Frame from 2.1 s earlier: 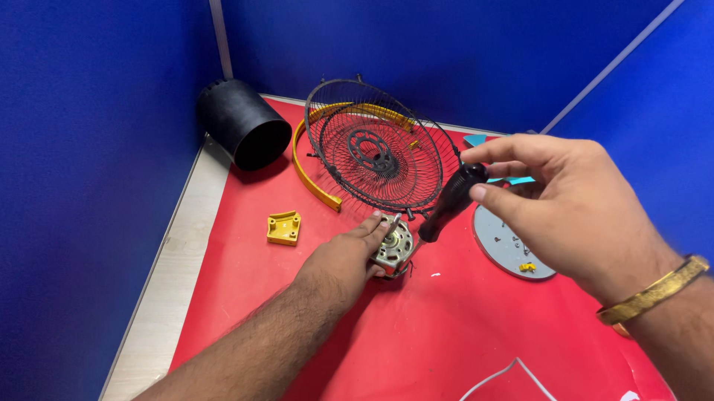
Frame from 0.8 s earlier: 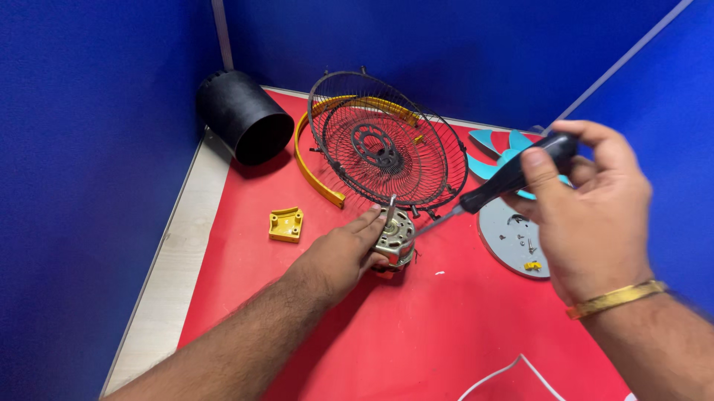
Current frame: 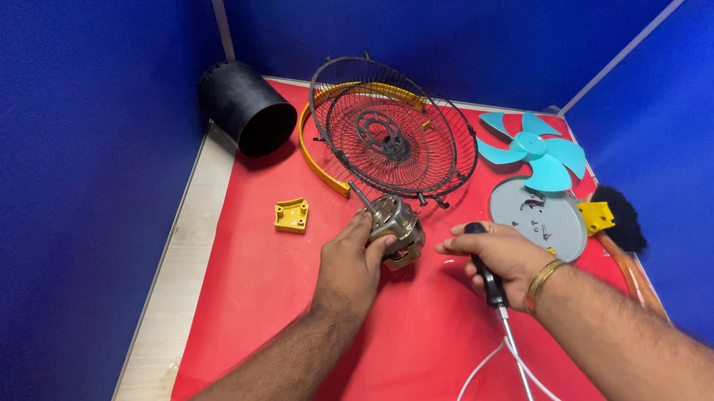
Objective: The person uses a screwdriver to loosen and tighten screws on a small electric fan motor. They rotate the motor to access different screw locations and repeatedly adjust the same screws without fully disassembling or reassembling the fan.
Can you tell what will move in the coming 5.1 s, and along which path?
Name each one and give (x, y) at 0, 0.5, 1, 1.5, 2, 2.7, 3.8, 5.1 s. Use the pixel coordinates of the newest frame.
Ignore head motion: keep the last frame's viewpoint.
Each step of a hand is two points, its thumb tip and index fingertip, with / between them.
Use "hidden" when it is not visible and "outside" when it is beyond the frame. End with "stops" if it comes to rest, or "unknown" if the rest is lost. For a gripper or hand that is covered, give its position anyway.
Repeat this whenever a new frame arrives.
black-handled screwdriver: (496, 299) (477, 276) (472, 264) (468, 266) (482, 268) (471, 279) (472, 240) (461, 233)
left hand: (389, 236)/(370, 211) (380, 229)/(376, 230) (380, 227)/(379, 238) (385, 228)/(383, 235) (389, 231)/(388, 237) (387, 230)/(387, 246) (377, 237)/(392, 219) (376, 234)/(386, 216)
right hand: (451, 243)/(455, 233) (430, 223)/(448, 204) (416, 226)/(430, 212) (418, 222)/(434, 206) (427, 224)/(440, 206) (426, 222)/(445, 217) (416, 219)/(435, 203) (438, 228)/(435, 210)

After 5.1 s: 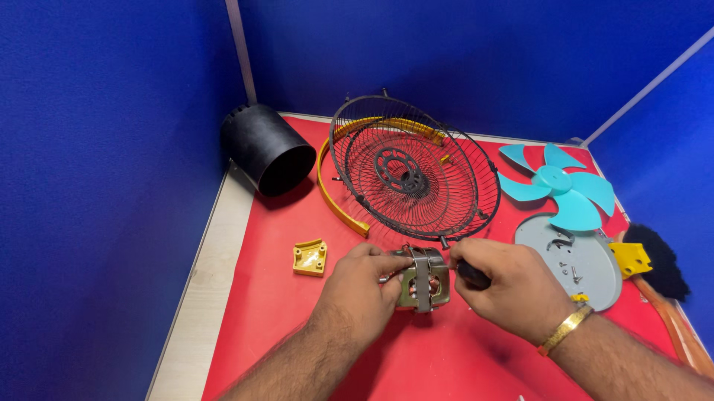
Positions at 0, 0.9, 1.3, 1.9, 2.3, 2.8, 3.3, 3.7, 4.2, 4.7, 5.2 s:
black-handled screwdriver: (482, 284) (473, 264) (494, 281) (498, 300) (457, 251) (453, 250) (455, 258) (595, 305) (605, 304) (503, 312) (496, 332)
left hand: (393, 282)/(404, 262) (394, 287)/(407, 265) (394, 286)/(408, 264) (394, 292)/(408, 269) (398, 290)/(409, 268) (398, 293)/(408, 271) (401, 295)/(409, 272) (394, 295)/(406, 270) (402, 296)/(407, 274) (402, 296)/(404, 271) (409, 294)/(411, 276)
right hand: (458, 277)/(454, 258) (433, 267)/(447, 255) (437, 268)/(450, 252) (430, 275)/(436, 256) (435, 271)/(440, 247) (434, 273)/(438, 247) (435, 278)/(435, 243) (546, 266)/(559, 251) (554, 253)/(565, 246) (453, 286)/(459, 269) (441, 282)/(455, 273)

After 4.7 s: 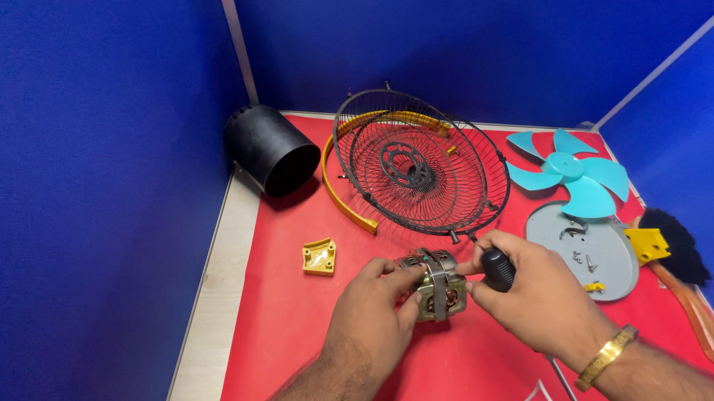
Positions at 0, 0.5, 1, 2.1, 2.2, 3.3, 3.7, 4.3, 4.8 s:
metal fan motor: (435, 285) (436, 286) (438, 287) (441, 285) (439, 285) (467, 308) (453, 290) (427, 293) (425, 289)
black-handled screwdriver: (524, 312) (518, 333) (518, 336) (583, 304) (632, 300) (548, 292) (527, 324) (473, 295) (472, 299)
left hand: (418, 298)/(418, 272) (424, 295)/(425, 276) (420, 282)/(415, 267) (423, 309)/(411, 287) (422, 314)/(409, 290) (433, 313)/(422, 309) (422, 295)/(422, 281) (425, 296)/(397, 267) (450, 331)/(403, 253)
right hand: (470, 286)/(476, 267) (458, 282)/(472, 272) (454, 291)/(468, 279) (530, 274)/(542, 273) (589, 281)/(599, 285) (495, 331)/(486, 236) (453, 337)/(442, 248) (437, 339)/(434, 259) (438, 328)/(440, 267)

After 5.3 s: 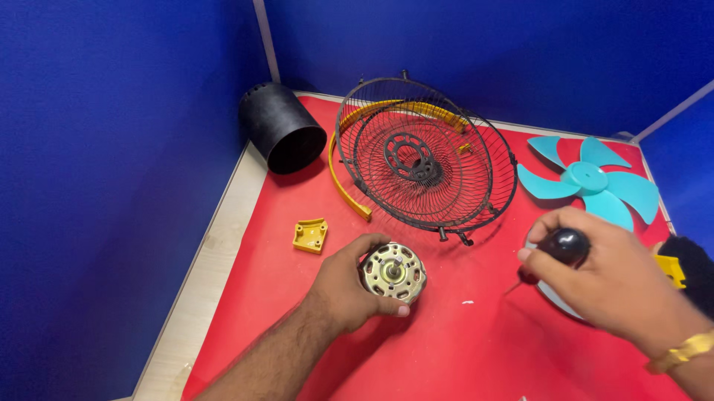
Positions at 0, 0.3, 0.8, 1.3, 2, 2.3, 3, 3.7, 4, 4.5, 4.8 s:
black-handled screwdriver: (542, 263) (532, 262) (516, 270) (506, 269) (491, 277) (492, 279) (490, 278) (495, 277) (494, 278) (495, 278) (481, 264)
right hand: (524, 254)/(533, 247) (565, 256)/(566, 235) (544, 272)/(554, 255) (530, 274)/(543, 261) (504, 296)/(516, 273) (510, 293)/(522, 281) (510, 288)/(522, 277) (514, 283)/(525, 274) (511, 283)/(523, 275) (514, 288)/(523, 279) (483, 279)/(490, 248)

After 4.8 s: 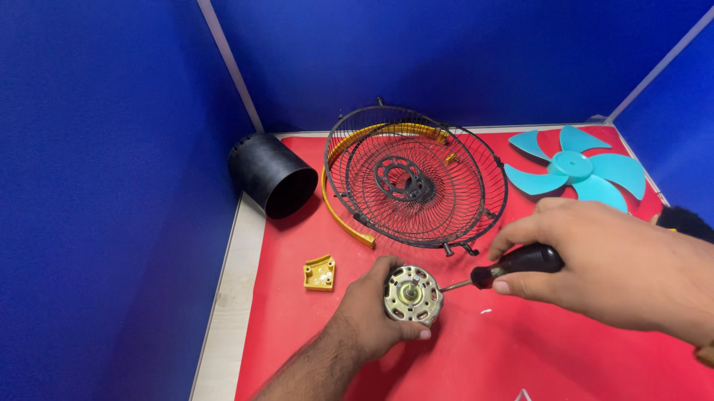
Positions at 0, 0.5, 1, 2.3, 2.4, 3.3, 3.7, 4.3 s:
black-handled screwdriver: (495, 273) (485, 248) (467, 243) (477, 255) (475, 251) (469, 254) (474, 256) (477, 251)
left hand: (427, 340)/(403, 269) (428, 340)/(406, 269) (423, 337)/(404, 266) (418, 329)/(406, 267) (421, 330)/(405, 266) (419, 332)/(399, 262) (418, 331)/(398, 260) (420, 327)/(403, 260)
right hand: (501, 288)/(500, 255) (507, 254)/(502, 226) (472, 242)/(453, 198) (483, 241)/(485, 216) (501, 238)/(487, 201) (472, 245)/(473, 201) (472, 238)/(477, 208) (487, 236)/(476, 196)

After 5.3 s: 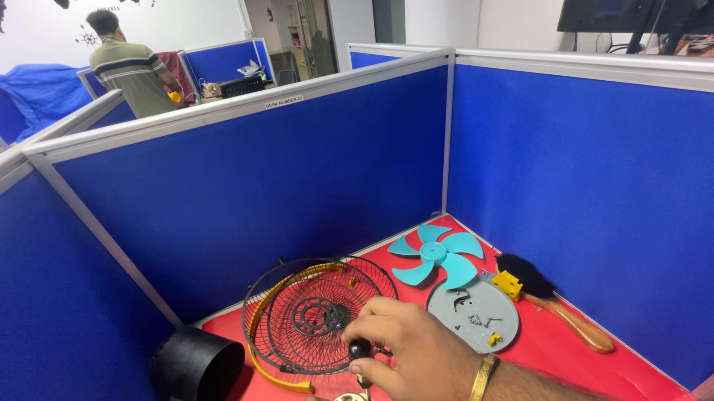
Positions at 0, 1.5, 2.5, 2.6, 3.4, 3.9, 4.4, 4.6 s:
black-handled screwdriver: (363, 372) (362, 366) (359, 378) (360, 379) (370, 384) (367, 389) (369, 383) (368, 379)
right hand: (362, 370)/(353, 346) (373, 348)/(358, 317) (374, 350)/(349, 331) (368, 355)/(347, 334) (375, 354)/(356, 334) (365, 369)/(352, 346) (378, 362)/(361, 337) (378, 352)/(357, 327)

